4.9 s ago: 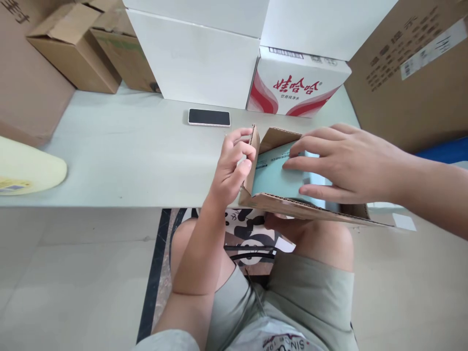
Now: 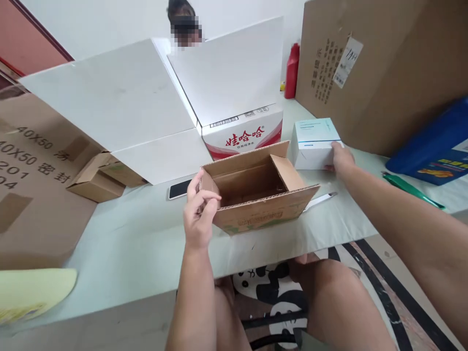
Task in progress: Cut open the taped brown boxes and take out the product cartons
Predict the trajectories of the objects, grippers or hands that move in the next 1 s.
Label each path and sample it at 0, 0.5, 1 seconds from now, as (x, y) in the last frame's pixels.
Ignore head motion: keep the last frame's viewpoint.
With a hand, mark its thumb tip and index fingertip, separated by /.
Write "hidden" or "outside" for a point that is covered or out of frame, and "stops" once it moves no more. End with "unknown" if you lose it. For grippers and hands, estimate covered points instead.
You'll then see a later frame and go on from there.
light blue and white product carton: (316, 143) (300, 128) (298, 126)
left hand: (216, 195)/(222, 198) (210, 202)/(218, 195) (212, 205)/(219, 197)
right hand: (331, 144)/(331, 147) (312, 127)/(309, 136) (303, 135)/(307, 136)

